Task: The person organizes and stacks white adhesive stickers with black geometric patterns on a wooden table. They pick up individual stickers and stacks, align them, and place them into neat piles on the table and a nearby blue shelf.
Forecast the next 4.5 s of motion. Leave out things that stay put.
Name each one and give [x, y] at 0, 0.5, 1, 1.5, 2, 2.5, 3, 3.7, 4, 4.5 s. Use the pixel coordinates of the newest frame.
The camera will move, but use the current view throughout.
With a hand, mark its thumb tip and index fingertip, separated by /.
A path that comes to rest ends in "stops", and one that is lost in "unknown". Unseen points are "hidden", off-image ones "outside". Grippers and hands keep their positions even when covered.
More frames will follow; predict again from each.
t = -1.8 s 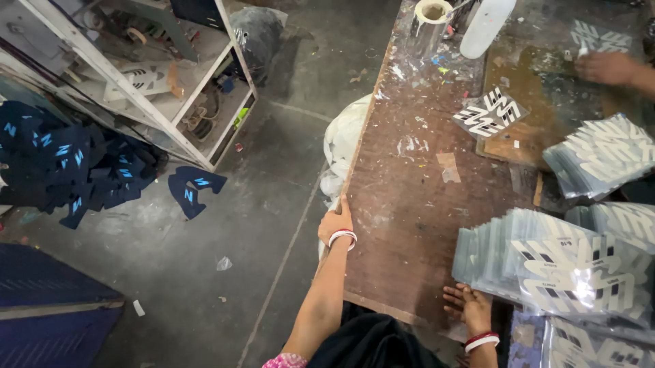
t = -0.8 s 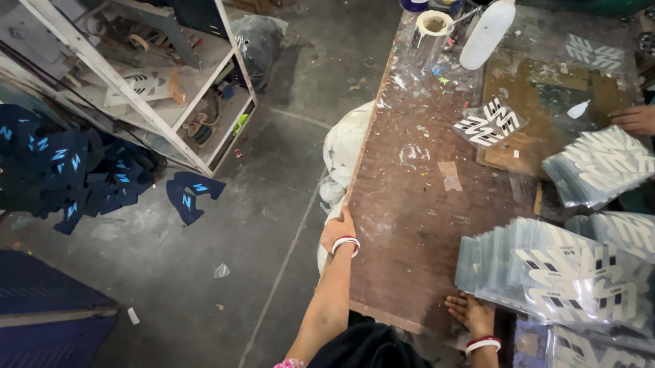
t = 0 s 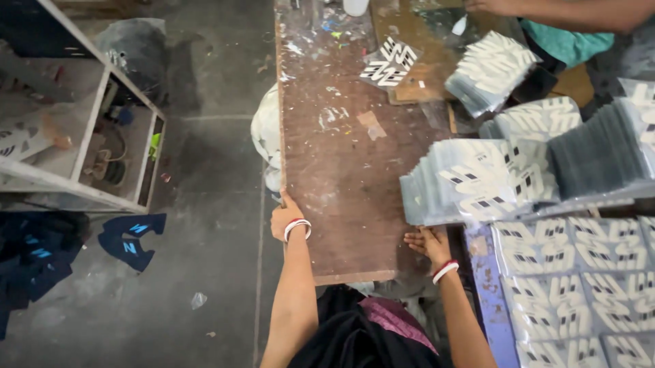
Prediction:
clear sheet of white and black stickers: [494, 179] [494, 179] [494, 179] [494, 179] [494, 179] [494, 179] [494, 179] [494, 179] [526, 187] [518, 194]
right hand: [423, 226]/[416, 227] [415, 227]/[414, 229] [408, 220]/[414, 229] [409, 220]/[420, 221] [409, 219]/[414, 227] [410, 223]/[413, 227] [431, 258]/[426, 254] [494, 251]/[472, 246] [520, 239]/[499, 236] [474, 236]/[457, 233]

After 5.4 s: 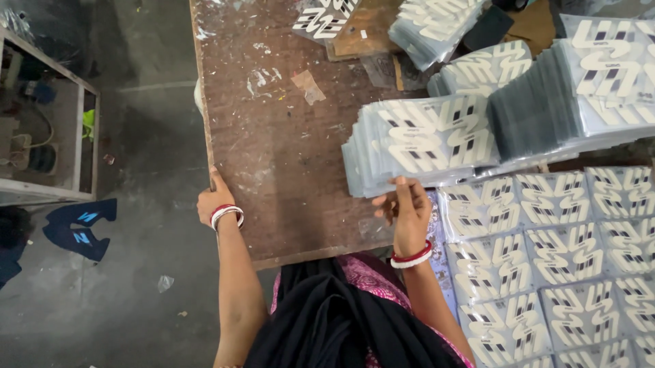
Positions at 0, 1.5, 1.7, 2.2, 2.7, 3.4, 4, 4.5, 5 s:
clear sheet of white and black stickers: [434, 137] [443, 121] stops
left hand: [213, 168]/[218, 193] [217, 163]/[219, 186] [215, 163]/[220, 186] [216, 162]/[222, 185] [217, 165]/[224, 187] [224, 163]/[228, 184] [228, 161]/[238, 186] stops
right hand: [402, 180]/[389, 185] [359, 181]/[339, 191] [360, 183]/[342, 195] [356, 188]/[358, 193] [355, 194]/[361, 197] [358, 187]/[370, 187] [356, 180]/[373, 191] [359, 180]/[374, 193] [361, 184]/[378, 188]

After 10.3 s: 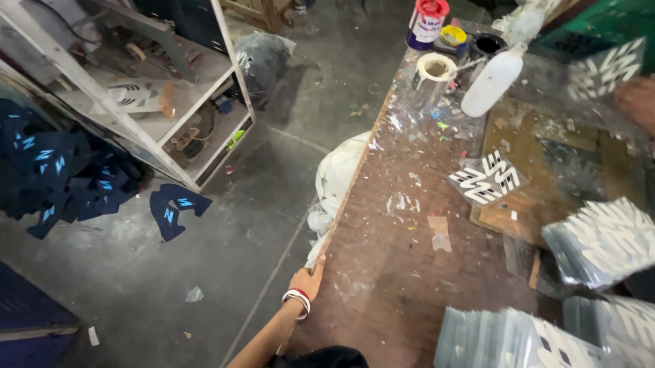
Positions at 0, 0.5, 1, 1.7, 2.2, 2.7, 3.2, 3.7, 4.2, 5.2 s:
left hand: [322, 258]/[314, 278] [322, 258]/[314, 276] [320, 261]/[311, 278] [317, 258]/[310, 276] [317, 257]/[310, 274] [317, 257]/[310, 275] [316, 260]/[306, 273] [320, 257]/[310, 265] stops

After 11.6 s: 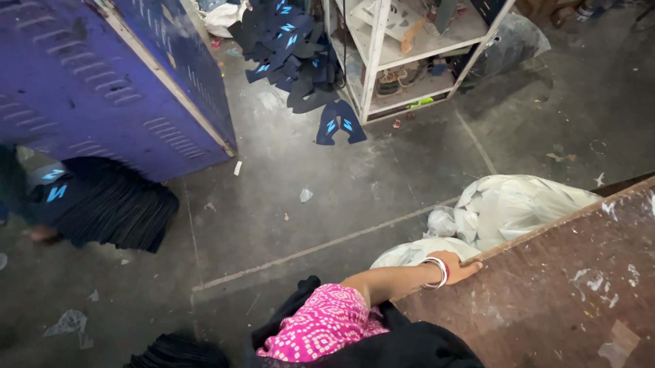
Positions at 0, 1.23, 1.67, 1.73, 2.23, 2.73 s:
left hand: [480, 268]/[452, 275] [479, 266]/[450, 273] [476, 271]/[447, 273] [475, 271]/[448, 273] [491, 316]/[496, 279] outside

